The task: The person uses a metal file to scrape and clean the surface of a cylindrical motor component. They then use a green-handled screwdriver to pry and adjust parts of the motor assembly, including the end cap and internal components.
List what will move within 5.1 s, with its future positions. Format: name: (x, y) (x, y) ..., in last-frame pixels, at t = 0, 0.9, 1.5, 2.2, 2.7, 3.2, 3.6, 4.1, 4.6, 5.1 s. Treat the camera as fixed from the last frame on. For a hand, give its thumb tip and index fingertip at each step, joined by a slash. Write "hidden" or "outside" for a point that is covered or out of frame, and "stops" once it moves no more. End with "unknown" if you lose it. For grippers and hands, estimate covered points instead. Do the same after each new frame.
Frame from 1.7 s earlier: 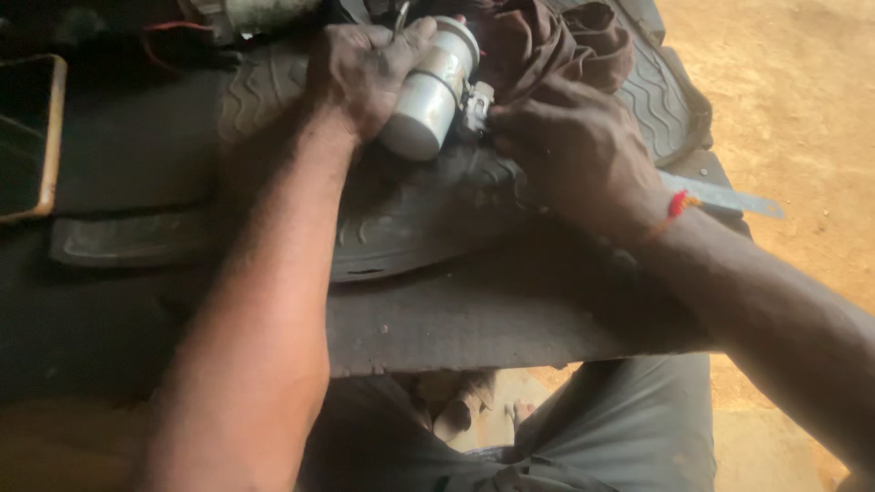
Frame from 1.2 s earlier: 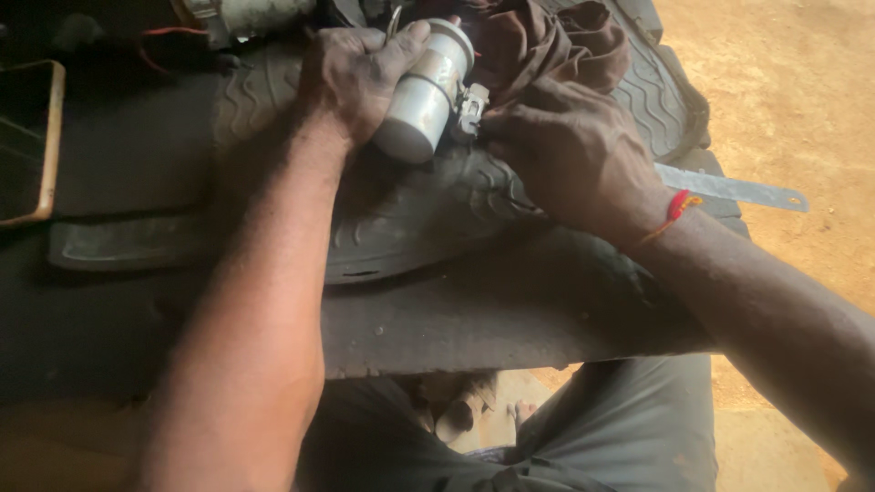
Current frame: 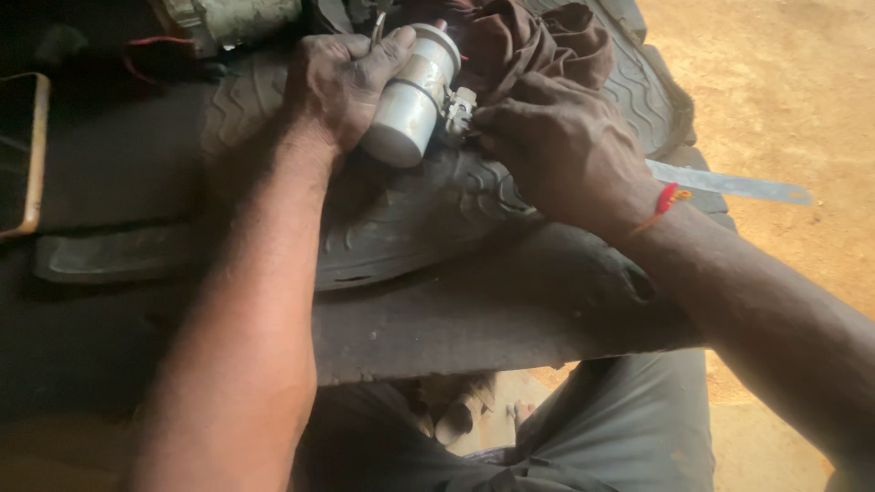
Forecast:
flat metal hacksaw blade: (670, 174) (685, 181) (743, 228) (562, 51) (727, 205) (712, 202) (716, 217) (719, 211) (713, 218) (716, 208)
right hand: (494, 145)/(481, 122) (501, 114)/(494, 97) (499, 101)/(483, 91) (540, 57)/(526, 29) (524, 113)/(481, 77) (523, 112)/(476, 69) (523, 131)/(482, 82) (521, 111)/(480, 74) (518, 130)/(476, 80) (527, 113)/(485, 83)

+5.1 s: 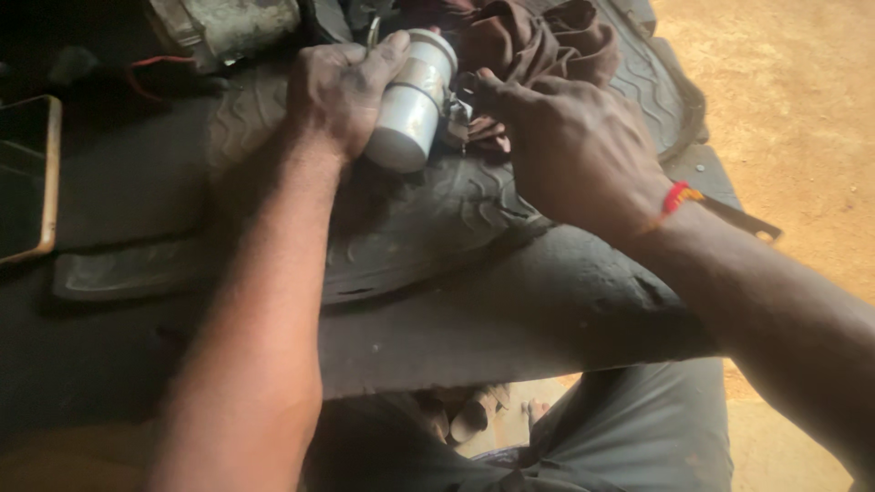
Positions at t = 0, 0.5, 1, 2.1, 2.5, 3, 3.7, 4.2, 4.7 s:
silver cylindrical motor component: (412, 100) (407, 108) (408, 103) (402, 100) (405, 101) (406, 106) (414, 104) (565, 126) (643, 178)
flat metal hacksaw blade: (719, 209) (715, 221) (729, 224) (705, 198) (708, 200) (723, 219) (720, 222) (786, 69) (726, 192)
left hand: (398, 39)/(398, 81) (400, 45)/(387, 90) (396, 44)/(396, 91) (392, 39)/(384, 84) (396, 41)/(385, 85) (398, 38)/(392, 87) (396, 36)/(405, 60) (542, 57)/(561, 71) (673, 126)/(660, 115)
right hand: (524, 117)/(481, 89) (518, 133)/(468, 94) (513, 126)/(478, 92) (531, 122)/(479, 80) (534, 115)/(479, 78) (516, 115)/(481, 79) (509, 136)/(501, 73) (759, 92)/(737, 61) (736, 204)/(738, 203)

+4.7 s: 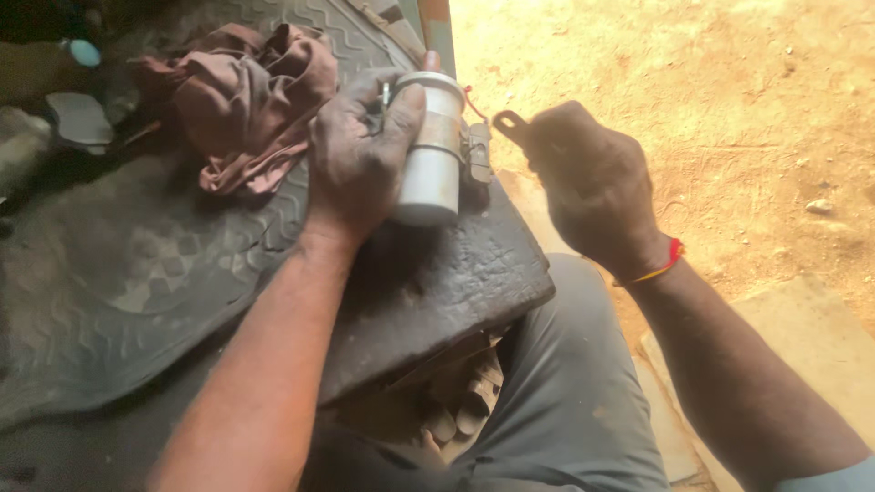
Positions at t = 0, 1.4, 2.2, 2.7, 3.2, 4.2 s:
silver cylindrical motor component: (429, 148) (438, 144) (446, 144) (451, 139) stops
flat metal hacksaw blade: (515, 128) (673, 245) (690, 219) (697, 218) (694, 232) (684, 246)
left hand: (417, 90)/(421, 79) (424, 86)/(427, 87) (434, 86)/(425, 88) (440, 84)/(431, 89) (443, 76)/(428, 78) (437, 75)/(431, 81)
right hand: (530, 137)/(531, 136) (508, 141)/(501, 126) (536, 140)/(529, 160) (539, 129)/(530, 150) (528, 137)/(531, 161) (525, 139)/(527, 146)

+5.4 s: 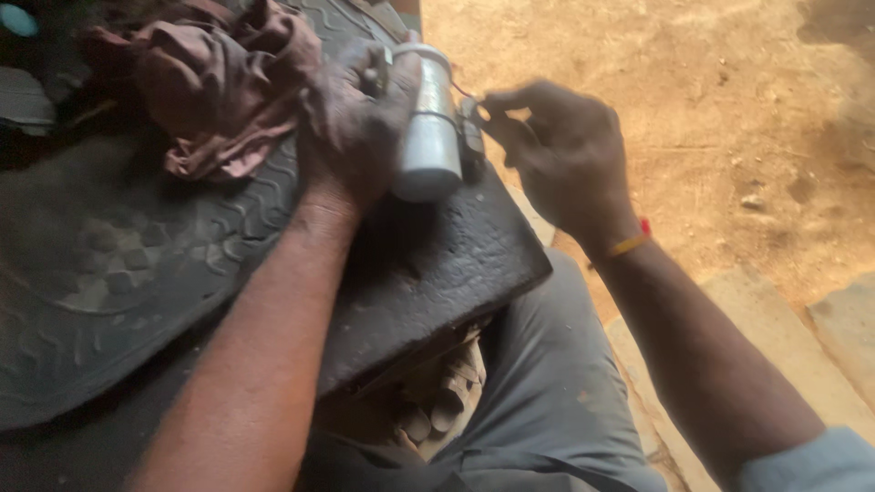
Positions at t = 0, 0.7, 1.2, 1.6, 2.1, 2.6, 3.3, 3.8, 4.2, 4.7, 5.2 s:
flat metal hacksaw blade: (489, 118) (476, 108) (503, 104) (483, 120) (471, 96) (487, 134) (486, 129) (651, 224) (665, 233) (643, 243) (480, 112)
right hand: (489, 115)/(482, 105) (488, 108)/(482, 96) (498, 108)/(501, 89) (493, 126)/(494, 121) (481, 105)/(485, 106) (499, 145)/(490, 136) (496, 138)/(490, 136) (491, 118)/(498, 112) (485, 103)/(484, 101) stops

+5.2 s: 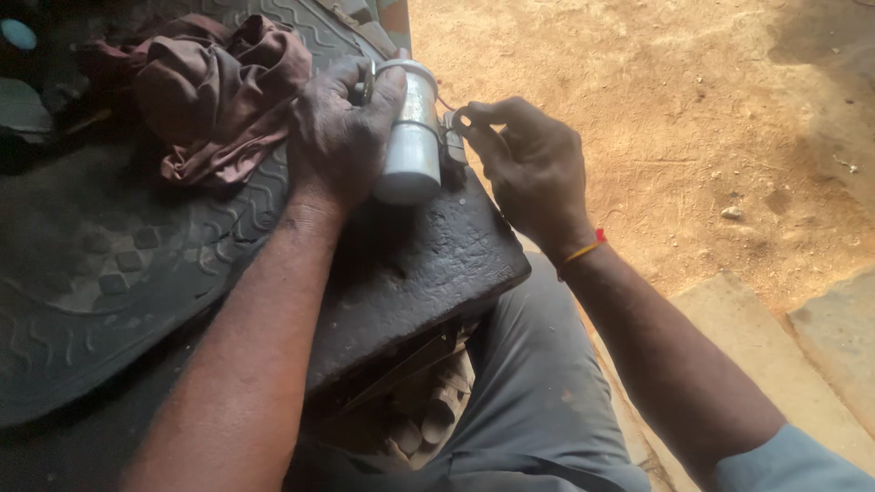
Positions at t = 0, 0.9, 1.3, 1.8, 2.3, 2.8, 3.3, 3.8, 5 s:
silver cylindrical motor component: (409, 130) (402, 130) (378, 112) (377, 117) (395, 109) (427, 120) (415, 124) (403, 125) (405, 128)
flat metal hacksaw blade: (465, 122) (624, 270) (620, 274) (606, 272) (600, 270) (609, 269) (610, 277) (608, 272) (431, 124)
left hand: (395, 67)/(391, 74) (389, 67)/(382, 66) (337, 51)/(368, 62) (338, 52)/(364, 81) (360, 50)/(378, 57) (411, 59)/(398, 56) (403, 58)/(398, 60) (388, 64)/(401, 69) (363, 41)/(397, 61)
right hand: (468, 116)/(466, 115) (453, 200)/(452, 176) (453, 199)/(447, 178) (457, 192)/(454, 174) (463, 182)/(465, 172) (475, 168)/(479, 152) (485, 174)/(478, 159) (495, 181)/(487, 142) (446, 144)/(438, 131)

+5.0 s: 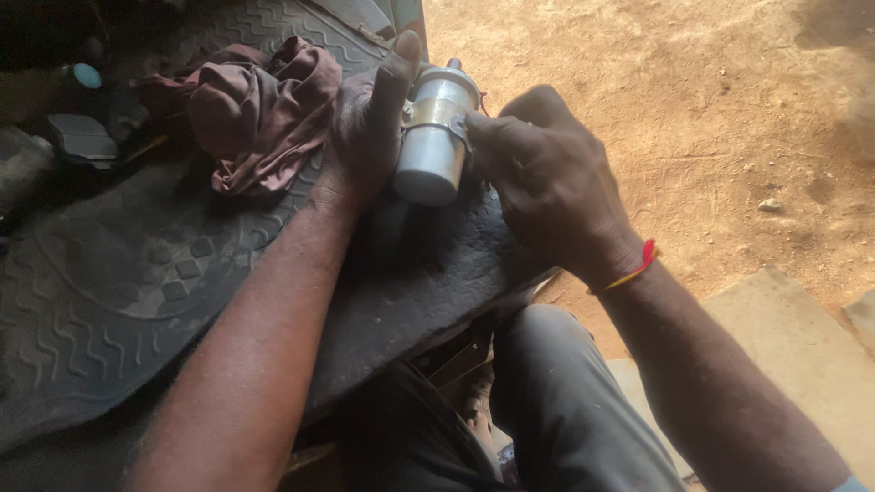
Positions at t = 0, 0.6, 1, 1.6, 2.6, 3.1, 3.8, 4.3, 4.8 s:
silver cylindrical motor component: (436, 134) (428, 136) (425, 132) (425, 131) (432, 138) (429, 136) (414, 138) (433, 133) (429, 132)
flat metal hacksaw blade: (462, 127) (679, 270) (676, 253) (681, 251) (663, 224) (632, 270) (770, 127) (589, 134) (665, 134)
left hand: (395, 57)/(425, 73) (411, 87)/(405, 35) (398, 77)/(405, 63) (403, 82)/(405, 43) (401, 69)/(420, 80) (388, 60)/(432, 83) (411, 85)/(431, 79) (426, 82)/(440, 71) (426, 81)/(448, 83)
right hand: (478, 144)/(470, 133) (485, 148)/(464, 138) (481, 141)/(465, 132) (481, 138)/(464, 132) (453, 117)/(447, 122) (475, 192)/(466, 155) (685, 122)/(687, 109) (663, 52)/(610, 52) (511, 148)/(515, 129)

